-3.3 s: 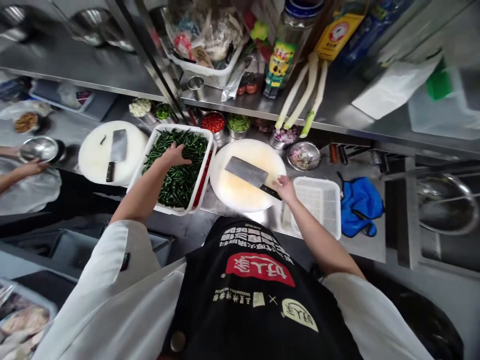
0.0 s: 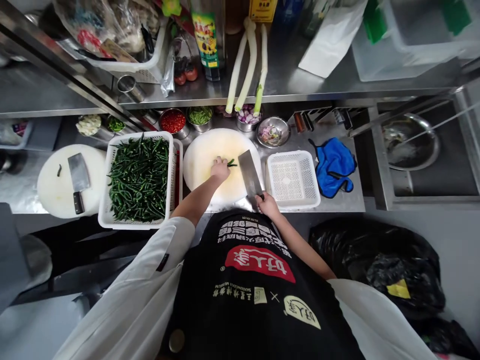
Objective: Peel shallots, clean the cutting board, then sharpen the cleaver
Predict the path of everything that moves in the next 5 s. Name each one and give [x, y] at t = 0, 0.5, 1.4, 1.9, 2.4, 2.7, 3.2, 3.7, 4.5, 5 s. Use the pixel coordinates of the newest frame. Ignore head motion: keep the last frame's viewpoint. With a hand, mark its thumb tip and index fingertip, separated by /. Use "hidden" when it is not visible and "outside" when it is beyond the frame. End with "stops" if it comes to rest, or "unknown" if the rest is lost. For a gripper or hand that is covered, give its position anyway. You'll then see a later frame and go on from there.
cleaver with black handle: [250, 175] [249, 173] [232, 155] [232, 155] hidden hidden hidden hidden hidden hidden
few green chili peppers: [229, 163] [230, 175] hidden hidden hidden hidden hidden hidden hidden hidden
large steel basin: hidden hidden hidden hidden hidden hidden [299, 295] [302, 294] [300, 278] [301, 278]
red and white whetstone: hidden hidden hidden hidden hidden hidden hidden [310, 301] [310, 301] [301, 283]
left hand: [227, 169]/[224, 162] [224, 178]/[225, 174] [215, 191]/[213, 185] unknown
right hand: [254, 196]/[258, 198] [253, 194]/[255, 195] [256, 213]/[255, 211] [291, 289]/[288, 287] [317, 298]/[318, 301] [302, 296]/[306, 298] [302, 297]/[303, 298] [302, 281]/[303, 283] [293, 265]/[293, 265] [287, 263]/[286, 261]

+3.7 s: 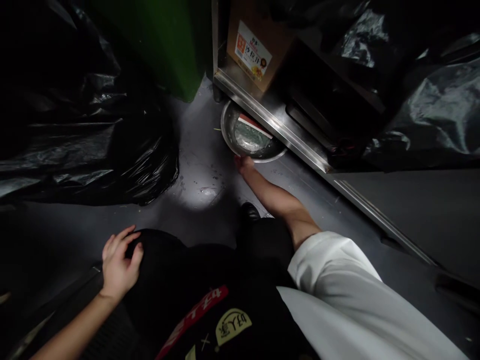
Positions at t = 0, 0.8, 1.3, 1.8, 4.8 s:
large steel basin: [253, 129] [239, 156] [238, 154] [238, 156] hidden
red and white whetstone: [255, 126] [255, 126] [243, 151] [238, 146] hidden
left hand: [140, 242]/[140, 236] [187, 204]/[192, 195] [224, 158]/[226, 147] [225, 149]/[223, 150] unknown
right hand: [240, 153]/[241, 153] [235, 199]/[234, 196] [241, 202]/[239, 204] [236, 189]/[230, 192] unknown

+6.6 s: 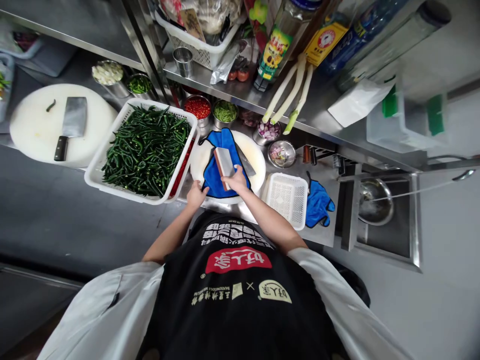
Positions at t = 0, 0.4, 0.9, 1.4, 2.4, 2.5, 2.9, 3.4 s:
cleaver with black handle: [246, 162] [246, 162] [249, 163] [268, 180] [291, 183] [289, 182] [275, 178] [272, 180]
red and white whetstone: [238, 183] [218, 167] [218, 167] [227, 164] [238, 167] [238, 167] [239, 169] [232, 163]
blue and gray cloth: [222, 165] [221, 166] [226, 167] [226, 167] [228, 164] [229, 164] [232, 166] [232, 166]
left hand: [206, 188]/[203, 187] [200, 194]/[197, 198] [223, 160]/[206, 151] [234, 164]/[223, 148] [250, 182]/[253, 180] [252, 181]/[255, 179] [247, 167]/[239, 150] [236, 158]/[225, 143]

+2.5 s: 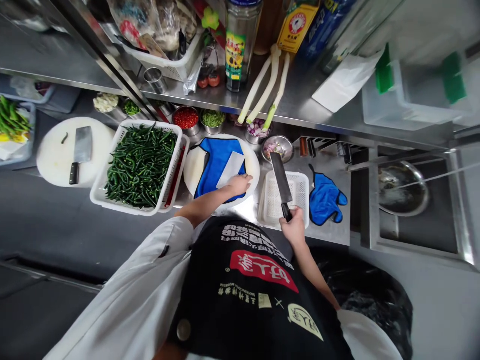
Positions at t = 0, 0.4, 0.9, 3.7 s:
cleaver with black handle: [281, 180] [265, 178] [263, 180] [254, 158]
steel bowl with shallot peels: [277, 150] [277, 150] [277, 150] [283, 160]
left hand: [246, 183]/[249, 180] [240, 169]/[230, 153] [226, 162]/[215, 149] [288, 167]/[282, 168]
right hand: [282, 218]/[290, 208] [270, 215]/[276, 206] [268, 216]/[273, 206] [295, 171]/[300, 166]

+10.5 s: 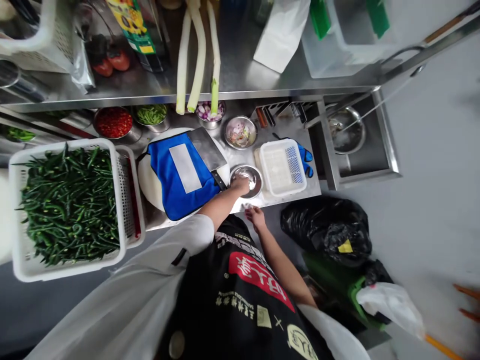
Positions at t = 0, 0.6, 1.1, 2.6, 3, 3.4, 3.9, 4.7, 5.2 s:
cleaver with black handle: [209, 152] [209, 152] [209, 152] [203, 180] [199, 172] [204, 176] [200, 175] [198, 169] [212, 189]
left hand: [252, 188]/[251, 184] [221, 162]/[221, 168] [193, 174]/[194, 167] [205, 196]/[198, 183] [201, 187]/[195, 174] [204, 192]/[199, 179] [202, 190]/[196, 177] [202, 188]/[195, 174] [209, 196]/[202, 182]
right hand: [247, 205]/[251, 207] [250, 202]/[255, 204] [241, 187]/[244, 191] [224, 192]/[220, 180] [222, 181]/[215, 170] [227, 186]/[219, 177] [226, 186]/[218, 177] [226, 187]/[215, 179] [233, 197]/[220, 189]

